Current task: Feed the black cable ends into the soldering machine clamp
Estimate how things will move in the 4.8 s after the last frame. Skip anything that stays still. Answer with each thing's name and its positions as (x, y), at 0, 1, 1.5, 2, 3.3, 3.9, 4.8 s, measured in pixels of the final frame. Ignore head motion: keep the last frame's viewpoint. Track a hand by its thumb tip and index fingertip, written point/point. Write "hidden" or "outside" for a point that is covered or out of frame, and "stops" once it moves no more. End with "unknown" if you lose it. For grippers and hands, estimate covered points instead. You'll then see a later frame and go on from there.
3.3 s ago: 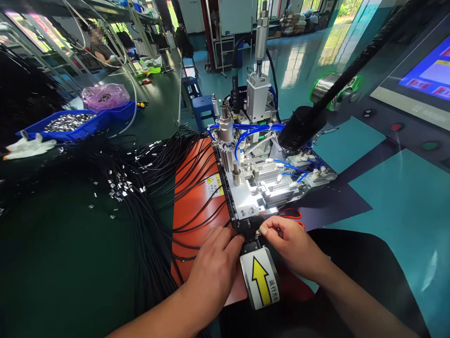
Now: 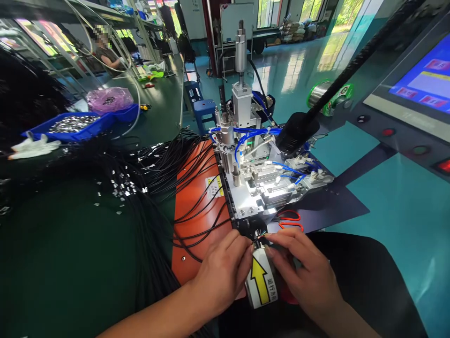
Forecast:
left hand: (247, 249)/(249, 256) (248, 250)/(249, 258) (249, 252)/(250, 259) (242, 247)/(253, 240) (237, 245)/(250, 240) (236, 246)/(249, 241) (240, 243)/(248, 240)
right hand: (270, 250)/(263, 241) (264, 245)/(262, 249) (262, 232)/(263, 242) (262, 226)/(264, 241) stops

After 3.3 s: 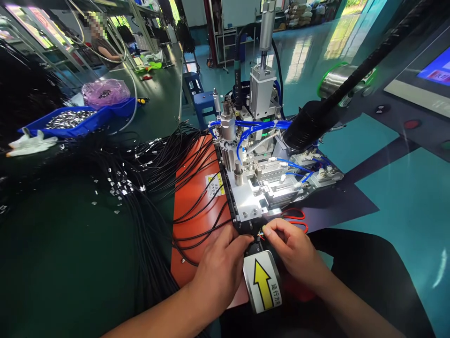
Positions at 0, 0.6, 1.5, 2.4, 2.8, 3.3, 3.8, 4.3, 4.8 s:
left hand: (242, 247)/(255, 242) (241, 248)/(255, 243) (244, 244)/(253, 241) (246, 244)/(255, 244) (240, 250)/(256, 244) (242, 248)/(256, 243) (243, 247)/(256, 244) (243, 248)/(255, 244) (239, 247)/(247, 248)
right hand: (266, 227)/(267, 240) (265, 226)/(268, 240) (265, 226)/(268, 240) (266, 235)/(269, 245) (266, 234)/(269, 245) (270, 225)/(267, 235) (269, 230)/(262, 232) (267, 230)/(263, 235) (266, 228)/(266, 238)

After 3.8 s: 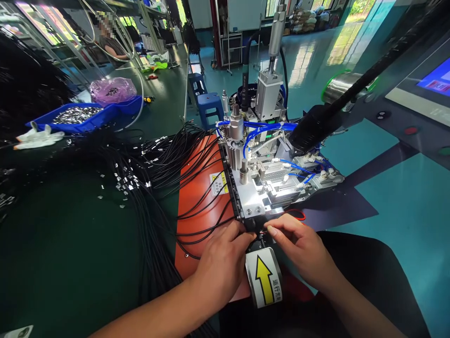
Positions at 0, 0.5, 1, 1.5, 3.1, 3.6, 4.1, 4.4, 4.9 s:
black cable: (195, 257) (195, 258) (193, 257) (194, 258) (209, 248) stops
black cable: hidden hidden hidden hidden (236, 287) (249, 299) (264, 283) (205, 264) (200, 258)
bunch of black cables: hidden hidden hidden hidden hidden (244, 318) (245, 333) (235, 318) (235, 318)
left hand: (246, 244)/(258, 242) (246, 246)/(257, 242) (242, 244)/(249, 245) (232, 273)/(244, 239) unknown
right hand: (272, 229)/(264, 231) (269, 229)/(265, 234) (268, 227)/(268, 236) outside (267, 301)/(253, 308) (268, 319)/(256, 329) (264, 332)/(259, 333) (291, 272)/(283, 265) (289, 260)/(280, 243)

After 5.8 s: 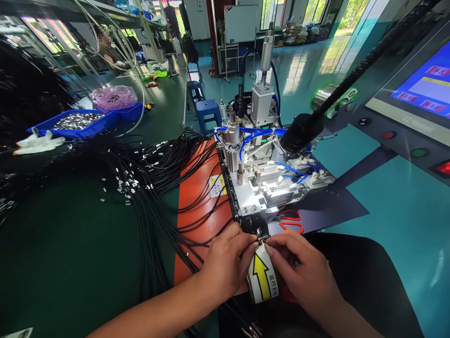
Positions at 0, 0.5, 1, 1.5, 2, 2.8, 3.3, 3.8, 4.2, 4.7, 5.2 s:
left hand: (254, 244)/(259, 244) (254, 243)/(257, 245) (255, 243)/(259, 247) (252, 242)/(256, 236) (245, 240)/(255, 236) (244, 240)/(254, 238) (246, 241)/(255, 239) (246, 240)/(256, 238) (246, 242)/(256, 240) stops
right hand: (272, 249)/(268, 250) (266, 245)/(263, 251) (265, 231)/(266, 242) (265, 227)/(266, 240) (263, 224)/(264, 236) (262, 224)/(265, 236) (265, 234)/(266, 241) (265, 230)/(265, 240) (264, 226)/(256, 227) (265, 228)/(260, 228) (266, 227)/(263, 235)

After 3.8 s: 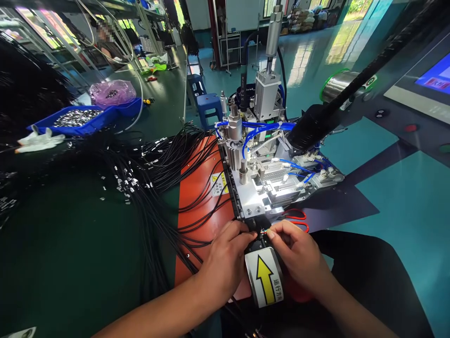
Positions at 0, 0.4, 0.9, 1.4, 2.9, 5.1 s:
black cable: (199, 258) (198, 260) (198, 260) (197, 258) (209, 231) (209, 231)
bunch of black cables: (235, 315) (235, 315) (235, 315) (235, 315) (245, 290) hidden
left hand: (249, 242)/(259, 240) (249, 244)/(259, 242) (250, 244)/(259, 243) (250, 246)/(257, 242) (239, 280)/(253, 286) unknown
right hand: (269, 231)/(269, 241) (268, 228)/(260, 228) (269, 230)/(264, 229) (270, 228)/(267, 237) (277, 286)/(275, 279) (290, 256)/(283, 250)

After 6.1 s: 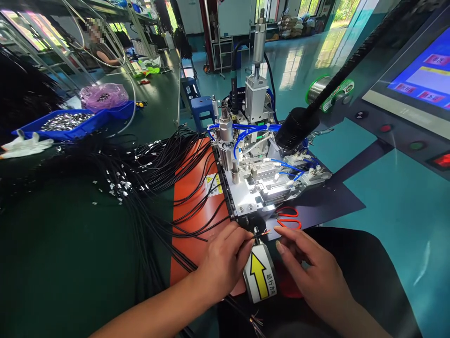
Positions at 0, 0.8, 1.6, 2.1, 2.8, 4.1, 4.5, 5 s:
left hand: (250, 240)/(252, 243) (247, 242)/(248, 248) (247, 244)/(247, 251) (247, 243)/(248, 251) (247, 243)/(249, 250) (247, 242)/(250, 252) (249, 245)/(250, 252) (252, 244)/(255, 244)
right hand: (281, 246)/(273, 232) (280, 250)/(269, 234) (265, 241)/(261, 245) (275, 235)/(268, 231) (278, 230)/(269, 226) (265, 240)/(267, 241) (260, 234)/(264, 239) (263, 235)/(264, 236)

